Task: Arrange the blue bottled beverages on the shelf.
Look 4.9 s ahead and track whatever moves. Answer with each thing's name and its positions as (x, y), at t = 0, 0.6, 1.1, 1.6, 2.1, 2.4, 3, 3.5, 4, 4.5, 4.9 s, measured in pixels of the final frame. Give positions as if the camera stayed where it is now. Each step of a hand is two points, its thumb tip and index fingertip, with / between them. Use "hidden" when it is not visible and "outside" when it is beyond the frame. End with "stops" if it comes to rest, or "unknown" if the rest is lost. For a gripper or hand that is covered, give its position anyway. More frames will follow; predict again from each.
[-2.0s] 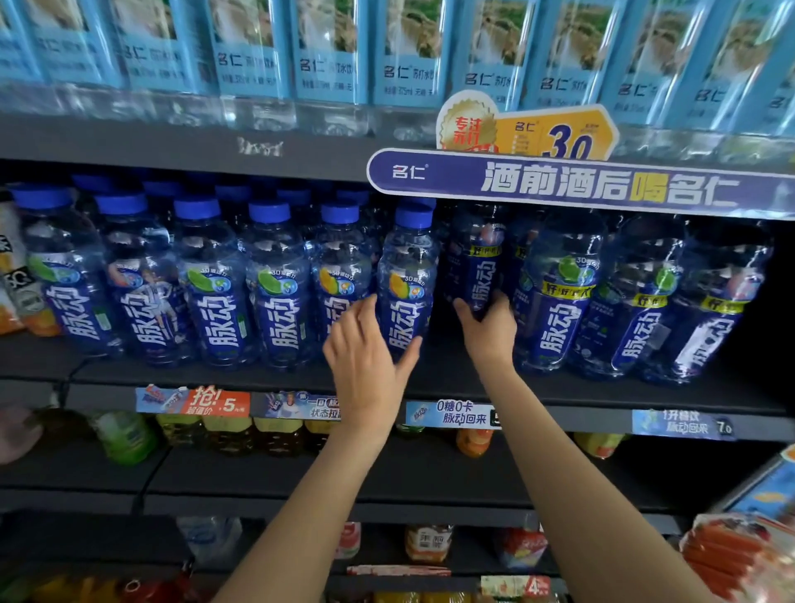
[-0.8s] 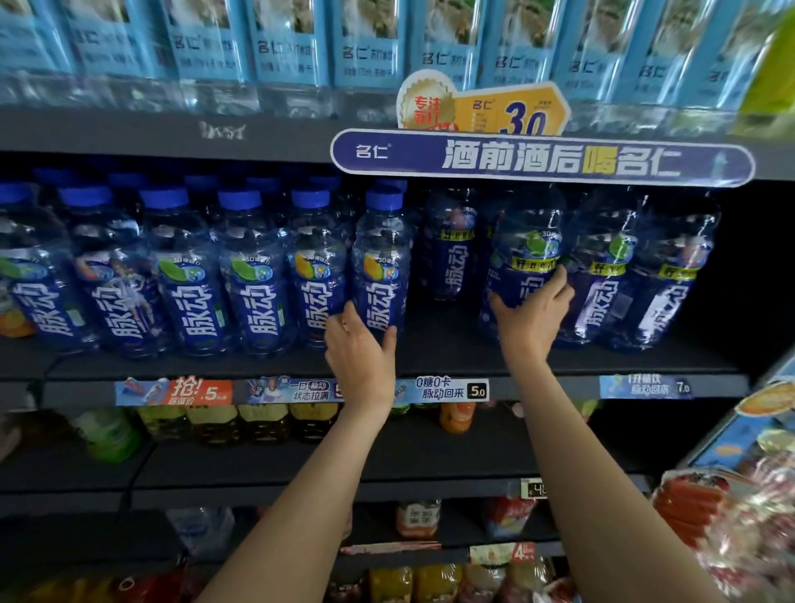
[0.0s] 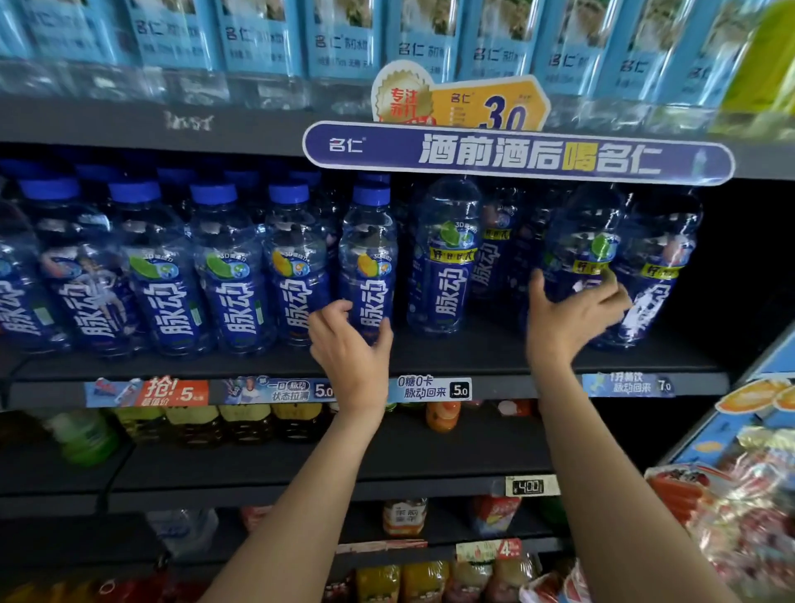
large blue bottle, lime label: (584, 264) (511, 257) stops
large blue bottle, peach label: (650, 270) (650, 270) (634, 266) (575, 261) stops
large blue bottle, peach label: hidden (627, 238) (627, 238) (627, 238) (627, 238) (627, 238) (627, 238) (627, 238) (608, 240) (631, 259) (636, 261)
left hand: (383, 321)/(350, 308) (457, 306)/(401, 273) (459, 297)/(398, 282) (464, 301)/(406, 286) (451, 314)/(409, 278) (359, 326)/(337, 296) (323, 316)/(265, 297) (460, 283)/(429, 257) (546, 298)/(525, 267) (566, 315)/(537, 287) (567, 309)/(536, 281)
right hand: (537, 269)/(602, 272) (481, 289)/(529, 279) (585, 291)/(638, 298) (528, 289)/(578, 289) (543, 277)/(597, 262) (399, 285)/(431, 263) (338, 310)/(389, 292) (570, 243)/(598, 247) (576, 259)/(616, 247) (592, 285)/(638, 265) (598, 289)/(656, 269)

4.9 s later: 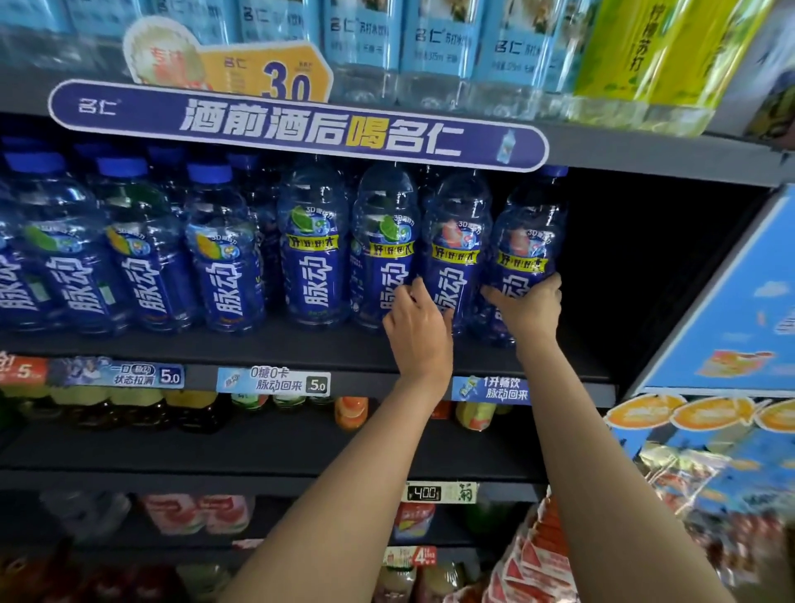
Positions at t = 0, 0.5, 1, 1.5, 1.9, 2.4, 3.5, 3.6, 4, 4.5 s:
small blue bottle, yellow fruit label: (222, 249) (222, 249) (235, 245) (217, 241) (194, 240) (194, 240) (241, 244) (240, 246) (236, 246) (230, 246)
small blue bottle, yellow fruit label: (145, 245) (145, 245) (162, 239) (141, 236) (149, 238) stops
small blue bottle, lime label: (67, 242) (67, 242) (67, 242) (67, 242) (90, 244) (103, 245) (98, 245) (97, 245) (92, 241) (48, 239)
left hand: (446, 306)/(417, 275) (168, 305)/(151, 280) (134, 286)/(137, 276) (118, 291)/(113, 279) (9, 302)/outside outside (103, 295)/(68, 271) (98, 295)/(66, 272) (100, 293)/(75, 273) (149, 316)/(136, 287)
right hand: (485, 287)/(551, 270) (209, 269)/(247, 238) (201, 285)/(258, 278) (192, 273)/(255, 251) (52, 282)/(126, 248) (129, 263)/(199, 248) (219, 286)/(280, 273) (218, 289)/(279, 275) (212, 291)/(265, 281) (207, 289)/(269, 270)

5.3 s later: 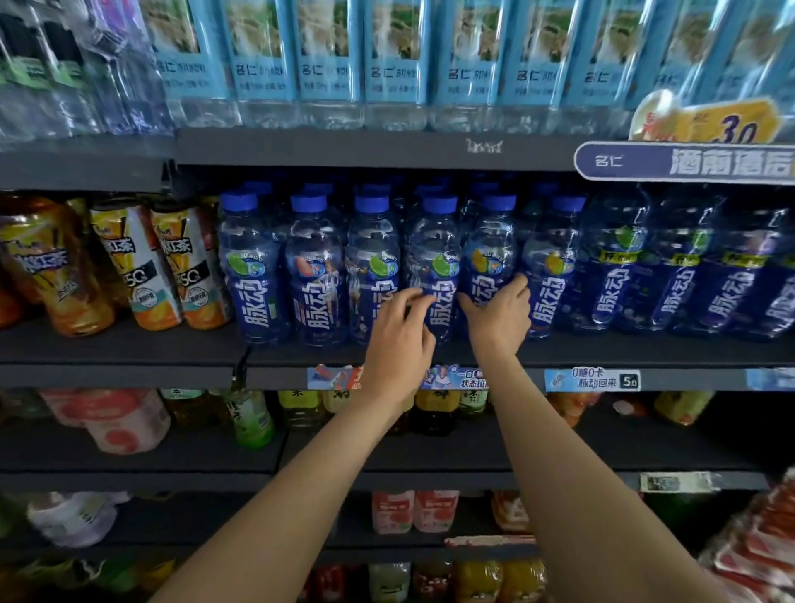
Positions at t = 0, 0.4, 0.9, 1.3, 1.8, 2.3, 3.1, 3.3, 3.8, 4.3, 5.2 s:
small blue bottle, yellow fruit label: (551, 265) (551, 265) (551, 265) (551, 265) (551, 265) (552, 267) (544, 270) (545, 272) (546, 283) (513, 296) (522, 293)
small blue bottle, yellow fruit label: (489, 265) (495, 282) (444, 297) (446, 294) (461, 295) (527, 272) (562, 269) stops
left hand: (422, 321)/(428, 291) (484, 304)/(454, 268) (461, 304)/(399, 264) (462, 308)/(419, 266) (469, 305)/(421, 262) (518, 278)/(459, 245) (482, 324)/(460, 323) (487, 319)/(462, 332) (546, 297)/(509, 281) (542, 307)/(477, 269) (551, 308)/(491, 276)
right hand: (460, 291)/(516, 277) (469, 315)/(507, 290) (468, 284)/(496, 269) (468, 277)/(497, 269) (481, 268)/(510, 261) (526, 289)/(567, 275) (534, 306)/(561, 278) (522, 314)/(555, 282) (513, 319)/(568, 299) (540, 293)/(554, 272) (532, 281)/(552, 276)

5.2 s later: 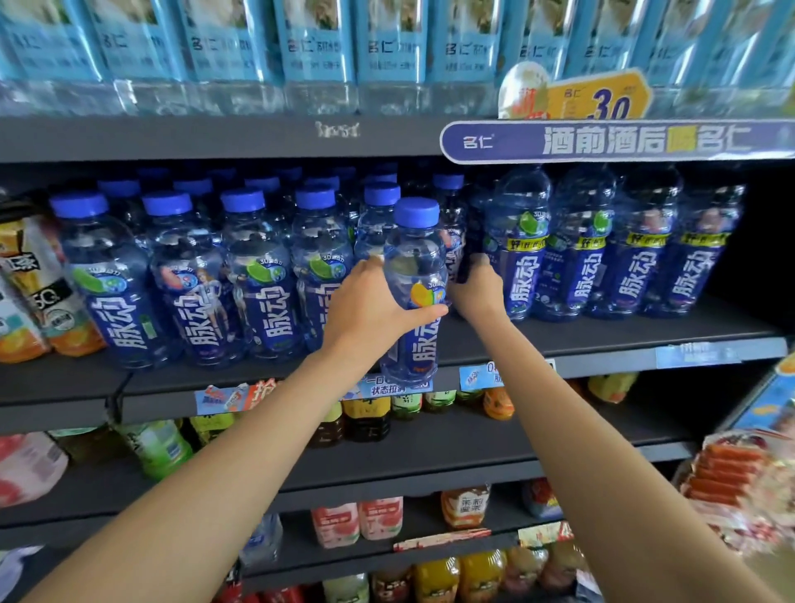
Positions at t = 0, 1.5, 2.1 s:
small blue bottle, yellow fruit label: (415, 290) (446, 260) (391, 261)
left hand: (446, 303)/(388, 273) (326, 335)/(315, 300) (133, 327)/(85, 293)
right hand: (441, 274)/(464, 267) (414, 281)/(467, 249) (174, 327)/(232, 300)

